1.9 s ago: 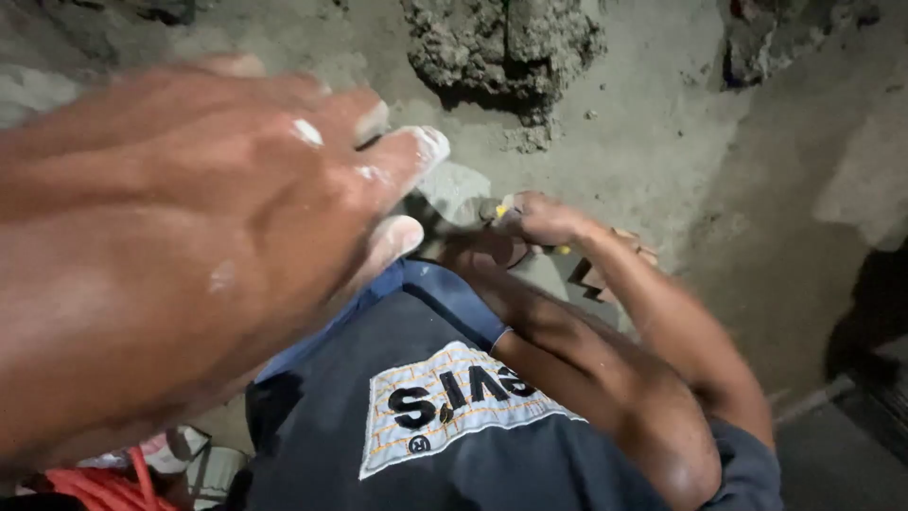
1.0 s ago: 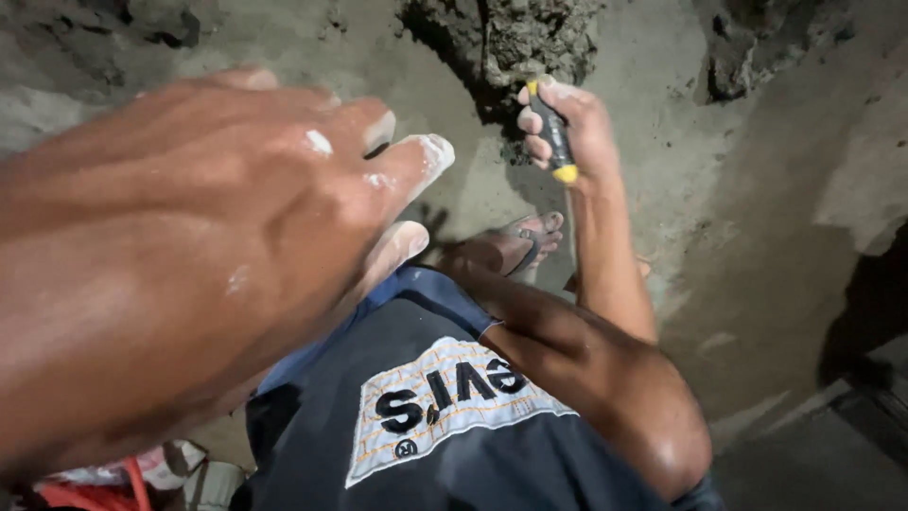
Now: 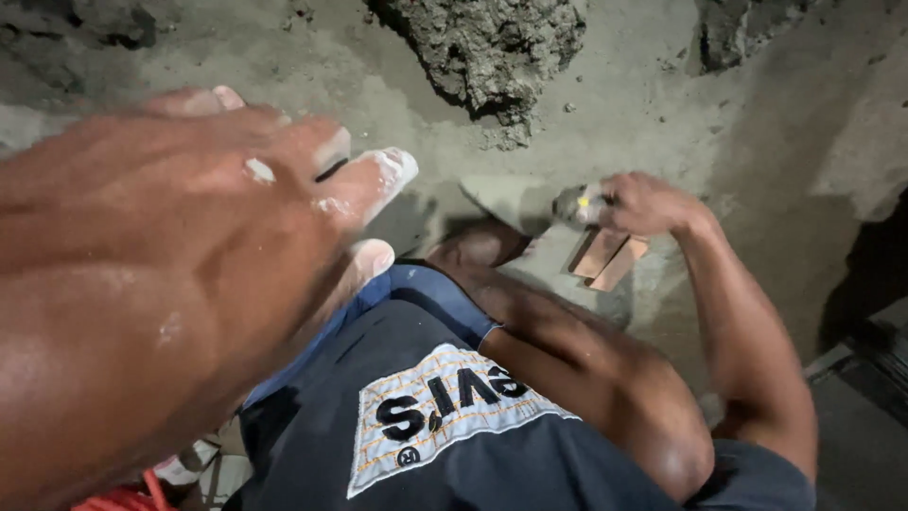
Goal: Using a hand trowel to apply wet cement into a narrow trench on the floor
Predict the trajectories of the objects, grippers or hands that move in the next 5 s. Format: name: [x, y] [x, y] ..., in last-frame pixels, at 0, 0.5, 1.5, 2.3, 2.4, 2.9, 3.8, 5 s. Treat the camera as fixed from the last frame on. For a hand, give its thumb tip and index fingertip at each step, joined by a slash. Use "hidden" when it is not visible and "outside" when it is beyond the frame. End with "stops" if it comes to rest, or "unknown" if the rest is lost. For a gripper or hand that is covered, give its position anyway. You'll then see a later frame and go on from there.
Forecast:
hand trowel with black and yellow handle: [539, 204] [575, 114] [470, 104] [535, 164] [570, 175] [568, 98] [495, 1] outside
left hand: [378, 264]/[367, 205] [363, 304]/[342, 223] [394, 305]/[391, 215] [378, 298]/[397, 178] [364, 306]/[409, 160] [356, 282]/[366, 183] [344, 254]/[333, 205] [294, 347]/[297, 246]
right hand: [608, 218]/[605, 222] [610, 129]/[644, 128] [513, 126]/[529, 142] [530, 217]/[535, 222] [539, 224]/[544, 224] [553, 123]/[566, 136] [527, 106]/[522, 89] outside

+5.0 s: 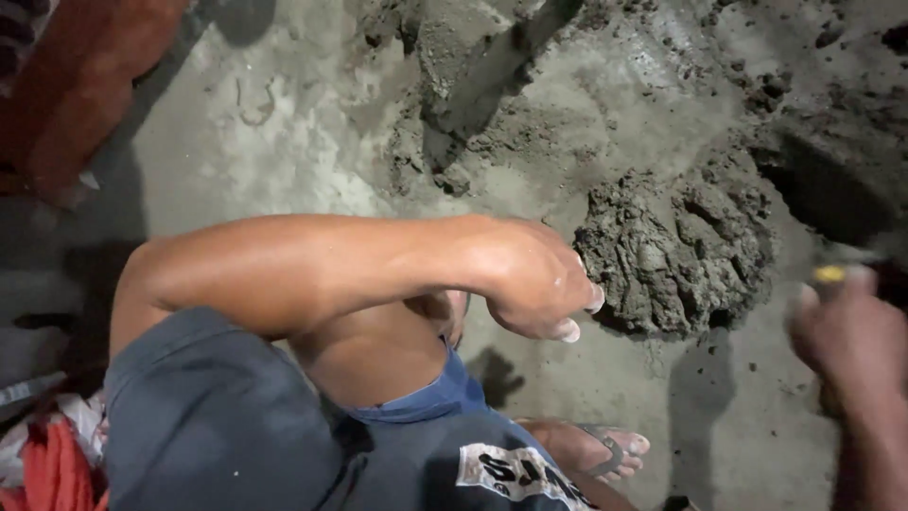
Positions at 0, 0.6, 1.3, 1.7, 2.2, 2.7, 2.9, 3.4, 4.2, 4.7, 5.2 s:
hand trowel with black and yellow handle: [837, 213] [861, 255] [785, 245] [813, 314] [805, 316] [801, 287] [798, 295] [856, 292] [866, 348] [762, 316] [734, 252]
left hand: [575, 336]/[577, 303] [585, 333]/[586, 302] [584, 352]/[593, 307] [600, 331]/[603, 295] [623, 346]/[630, 300] [617, 363]/[632, 322] [618, 350]/[637, 312] [607, 347]/[605, 300] [588, 327]/[592, 285] [592, 332]/[594, 295] [607, 314]/[609, 278]
right hand: [806, 293]/[842, 301] [862, 312]/[874, 303] [812, 305]/[811, 302] [823, 379]/[831, 395] [817, 386]/[814, 392] [805, 337]/[804, 342] [802, 359]/[799, 351] [855, 342]/[857, 320] [850, 418]/[873, 420] [742, 354]/[748, 360] [763, 268]/[737, 302]

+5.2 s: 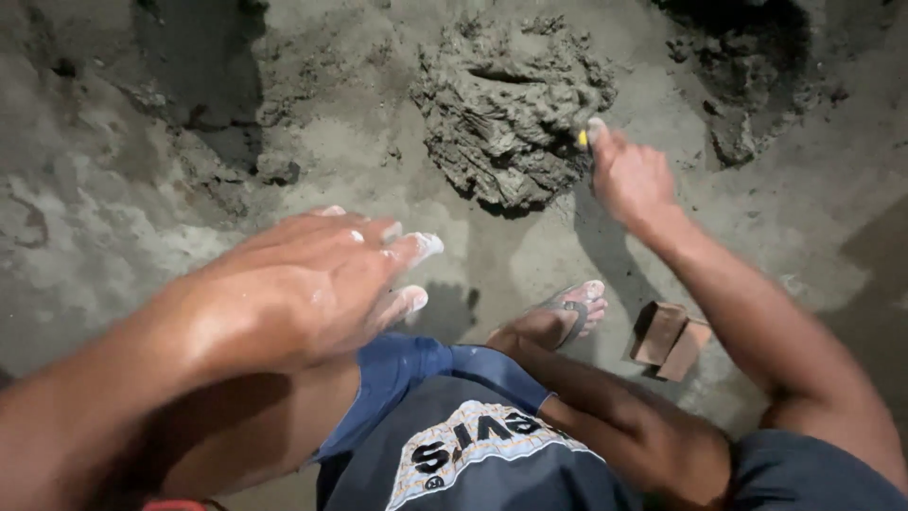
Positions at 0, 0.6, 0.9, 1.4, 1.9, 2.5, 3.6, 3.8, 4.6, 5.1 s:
hand trowel with black and yellow handle: [565, 116] [570, 134] [619, 138] [584, 154] [590, 156] stops
left hand: [414, 303]/[419, 246] [398, 336]/[411, 280] [376, 343]/[398, 276] [401, 337]/[420, 272] [395, 340]/[409, 278] [405, 341]/[410, 282] [405, 334]/[395, 287] [407, 333]/[400, 284] [407, 331]/[409, 277] [409, 324]/[418, 268]
right hand: [595, 123]/[595, 164] [592, 191]/[612, 192] [655, 203]/[666, 199] [591, 222]/[613, 215] [601, 224]/[622, 220] [601, 226]/[619, 220] [597, 223]/[618, 211] [598, 222]/[619, 213] [596, 222]/[617, 218] [596, 224]/[614, 219]

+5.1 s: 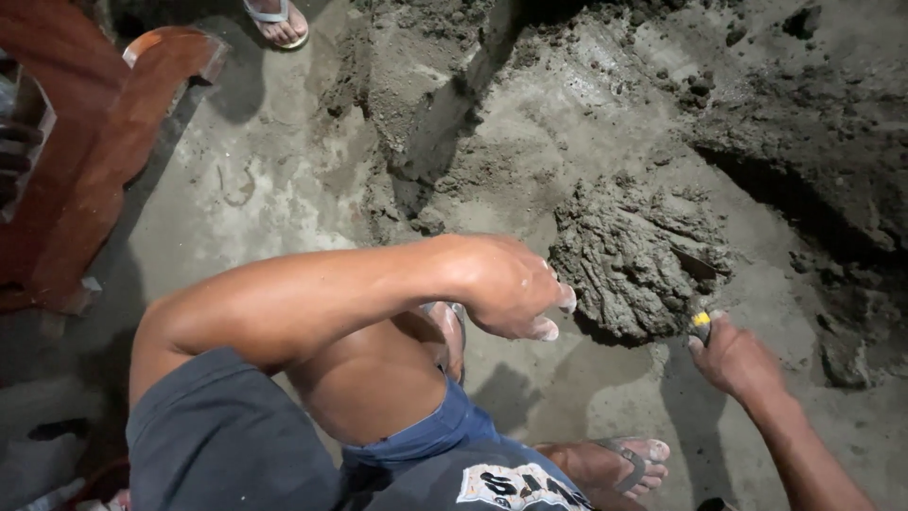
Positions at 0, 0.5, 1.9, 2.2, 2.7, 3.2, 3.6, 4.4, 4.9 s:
hand trowel with black and yellow handle: [699, 284] [699, 285] [698, 285] [696, 284] [696, 284] [746, 264] [834, 258] [900, 303] [845, 325]
right hand: [693, 343]/[711, 346] [692, 343]/[711, 343] [691, 342]/[709, 345] [690, 341]/[710, 340] [688, 346]/[706, 343] [748, 348]/[784, 340] [785, 317]/[809, 321] [877, 371]/[907, 368] [836, 387]/[861, 384]

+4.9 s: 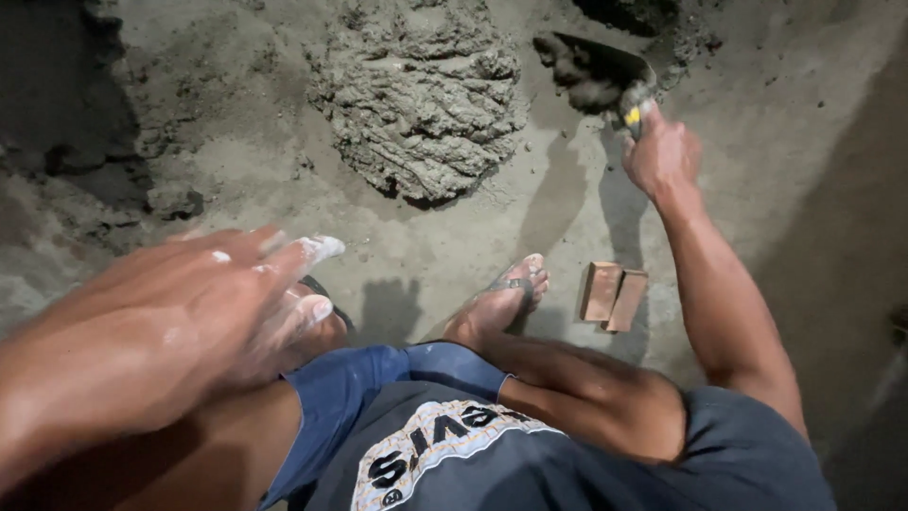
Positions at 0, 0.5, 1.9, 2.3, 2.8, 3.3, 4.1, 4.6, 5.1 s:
hand trowel with black and yellow handle: [617, 74] [637, 113] [586, 60] [557, 65] [555, 47] [556, 60] [489, 69] [520, 12] outside
left hand: [319, 326]/[311, 256] [321, 319]/[305, 275] [339, 330]/[311, 296] [330, 320]/[305, 307] [331, 344]/[325, 275] [343, 330]/[333, 262] [332, 348]/[315, 277] [337, 342]/[319, 281] [329, 346]/[309, 313]
right hand: [629, 139]/[645, 124] [622, 176]/[629, 175] [586, 125]/[608, 96] [571, 132]/[581, 107] [581, 106]/[579, 84] [596, 108]/[596, 90] [530, 155]/[541, 128] [556, 0]/[555, 16] outside

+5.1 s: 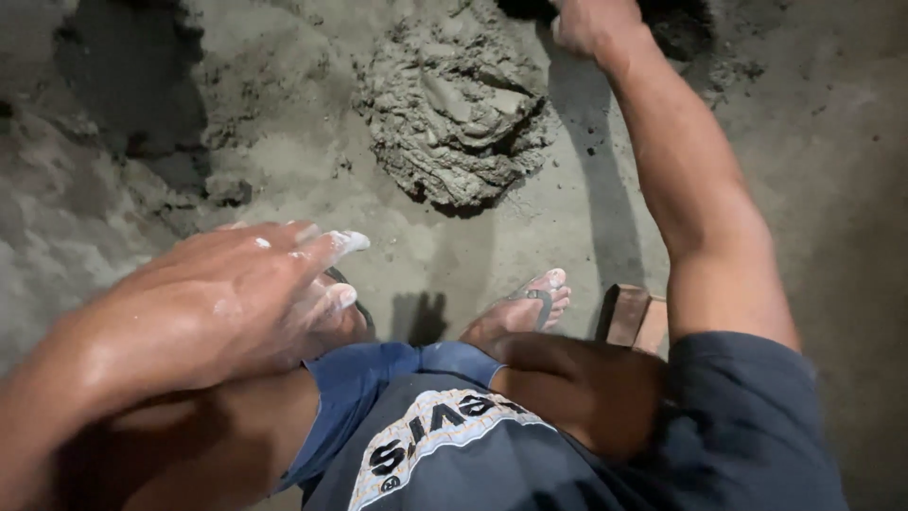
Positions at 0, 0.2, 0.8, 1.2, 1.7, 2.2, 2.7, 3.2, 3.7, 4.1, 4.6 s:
hand trowel with black and yellow handle: [536, 7] [554, 38] [555, 74] outside [567, 37] [514, 104] [521, 130] [636, 121] [560, 97] [540, 85] [584, 15]
left hand: [344, 309]/[331, 280] [342, 310]/[353, 252] [324, 318]/[337, 255] [336, 306]/[342, 246] [353, 317]/[352, 269] [355, 305]/[362, 240] [349, 306]/[350, 244] [334, 296]/[341, 246] [344, 322]/[334, 288] [336, 302]/[336, 256] [335, 331]/[324, 304]
right hand: [565, 21]/[560, 10] [568, 94]/[568, 79] [582, 128]/[581, 123] [643, 54]/[663, 26] [582, 115]/[584, 115] [554, 164]/[548, 161] [552, 193]/[555, 193] [658, 196]/[653, 191] [579, 170]/[581, 152] [591, 154]/[595, 144] [582, 54]/[598, 36]

